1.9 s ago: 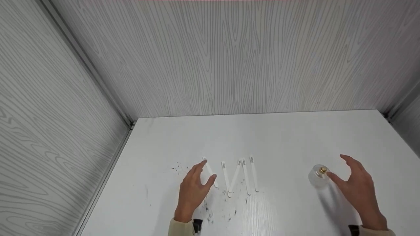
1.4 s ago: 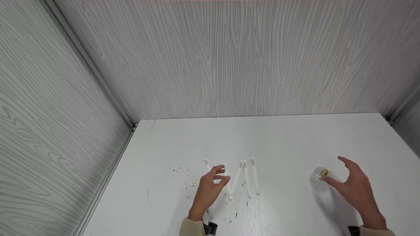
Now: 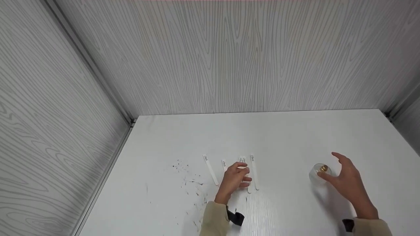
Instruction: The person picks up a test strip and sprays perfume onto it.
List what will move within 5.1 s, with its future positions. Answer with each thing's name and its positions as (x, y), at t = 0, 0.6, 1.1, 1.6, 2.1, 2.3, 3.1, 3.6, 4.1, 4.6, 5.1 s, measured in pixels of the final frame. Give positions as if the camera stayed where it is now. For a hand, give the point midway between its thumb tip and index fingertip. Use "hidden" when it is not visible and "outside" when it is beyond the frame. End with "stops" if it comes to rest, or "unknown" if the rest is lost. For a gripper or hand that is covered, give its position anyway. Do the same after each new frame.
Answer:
white paper test strip: (255, 172) (255, 172) (255, 172) (258, 171) (257, 166) (257, 167) (258, 168) (261, 168) (262, 167) (262, 160) (262, 161)
left hand: (245, 163) (248, 164) (250, 164) (253, 163) (255, 161) (251, 161) (251, 165) (253, 167) (254, 169) (256, 162) (257, 163)

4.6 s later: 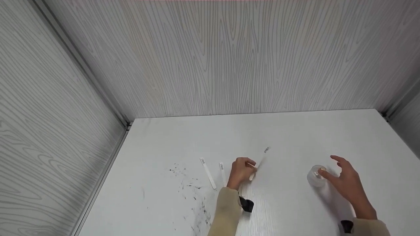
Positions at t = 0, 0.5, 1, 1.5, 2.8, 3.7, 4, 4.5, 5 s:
white paper test strip: (260, 163) (259, 164) (258, 163) (262, 159) (264, 162) (266, 162) (267, 163) (268, 165) (268, 167)
left hand: (253, 164) (255, 166) (253, 165) (256, 165) (259, 168) (261, 169) (261, 170) (264, 171) (264, 174)
right hand: (321, 160) (325, 163) (321, 164) (317, 168) (310, 167) (310, 163) (310, 161) stops

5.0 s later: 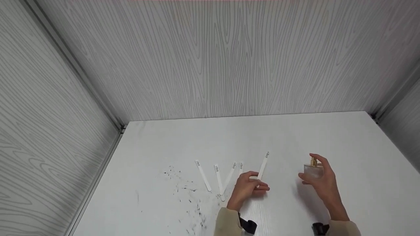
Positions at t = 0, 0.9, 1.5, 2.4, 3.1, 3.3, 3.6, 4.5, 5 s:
white paper test strip: (262, 168) (262, 167) (264, 169) (273, 171) stops
left hand: (258, 175) (258, 176) (261, 176) (270, 178) stops

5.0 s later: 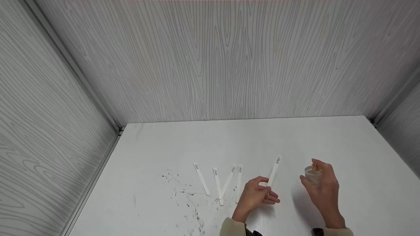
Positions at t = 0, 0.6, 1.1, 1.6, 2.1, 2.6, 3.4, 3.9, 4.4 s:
glass perfume bottle with gold nozzle: (313, 174) (313, 175) (313, 175) (314, 174) (318, 174) (319, 174) (323, 174) stops
white paper test strip: (272, 174) (272, 174) (272, 173) (272, 173) (275, 175) (274, 174) (279, 159) (280, 154) (281, 155)
left hand: (269, 181) (269, 181) (269, 181) (269, 181) (271, 182) (270, 182) (274, 168) (276, 161) (278, 161)
right hand: (305, 166) (306, 166) (306, 167) (306, 166) (310, 165) (311, 164) (314, 164) stops

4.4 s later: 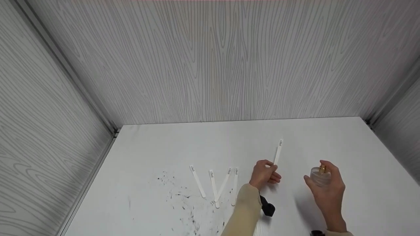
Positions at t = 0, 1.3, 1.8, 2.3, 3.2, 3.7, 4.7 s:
white paper test strip: (277, 157) (286, 156) stops
left hand: (274, 163) (278, 156) (274, 158) (266, 159) (247, 165) (234, 170) (224, 180)

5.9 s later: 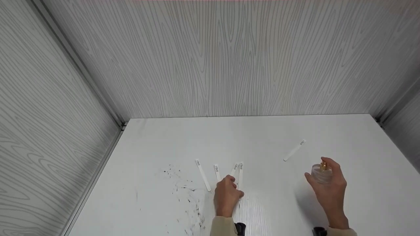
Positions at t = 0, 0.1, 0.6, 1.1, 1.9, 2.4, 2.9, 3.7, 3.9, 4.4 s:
glass perfume bottle with gold nozzle: (322, 172) (322, 173) (322, 173) (322, 173) (322, 173) (321, 173) (318, 174) (315, 174) stops
white paper test strip: (240, 181) (241, 181) (247, 184) (254, 189) (256, 176) (264, 172) (270, 171) (276, 174) stops
white paper test strip: (233, 171) (233, 171) (233, 171) (229, 179) stops
white paper test strip: (217, 174) (217, 174) (217, 174) (219, 181) stops
left hand: (235, 183) (235, 183) (235, 184) (237, 186) (246, 182) (260, 179) (266, 179) (272, 179) stops

